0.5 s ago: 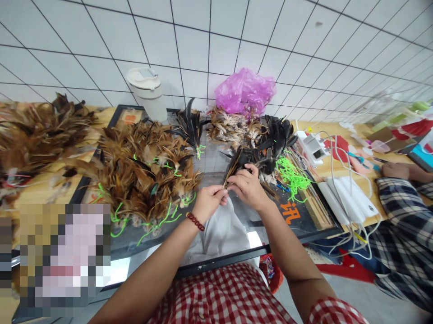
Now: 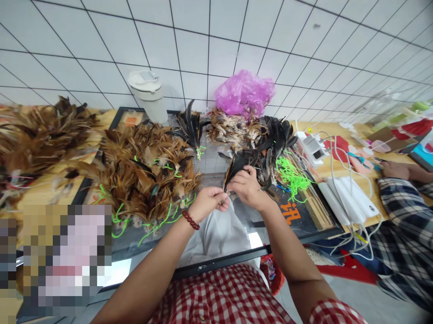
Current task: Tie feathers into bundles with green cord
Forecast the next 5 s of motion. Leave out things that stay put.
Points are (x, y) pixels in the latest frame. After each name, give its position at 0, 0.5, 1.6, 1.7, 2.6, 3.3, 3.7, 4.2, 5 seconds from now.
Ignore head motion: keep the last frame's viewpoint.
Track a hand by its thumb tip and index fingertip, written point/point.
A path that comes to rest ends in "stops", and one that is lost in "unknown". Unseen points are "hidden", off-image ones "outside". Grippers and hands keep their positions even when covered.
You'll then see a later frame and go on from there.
bunch of dark feathers: (234, 169) (206, 155) (221, 152) (221, 152) (224, 161) (243, 169) (226, 163) (215, 158) (228, 164)
long brown-black feather: hidden hidden hidden hidden (285, 160) (259, 169) (244, 169) (236, 166) (237, 167)
single black feather: hidden hidden hidden hidden hidden hidden hidden (283, 125) (223, 164)
left hand: (231, 194)/(228, 200) (219, 181)/(218, 182) (222, 183)/(222, 184) (222, 183)/(222, 186) (222, 184)/(221, 186) (234, 195)/(234, 199) (228, 187)/(226, 190) (224, 184)/(222, 185) (228, 187)/(227, 188)
right hand: (232, 185)/(227, 189) (249, 172)/(243, 165) (228, 186)/(228, 182) (229, 184)/(229, 184) (281, 159)/(274, 157) (272, 158)/(267, 161) (262, 161)/(258, 163) (281, 134)/(282, 131) (226, 177)/(226, 176)

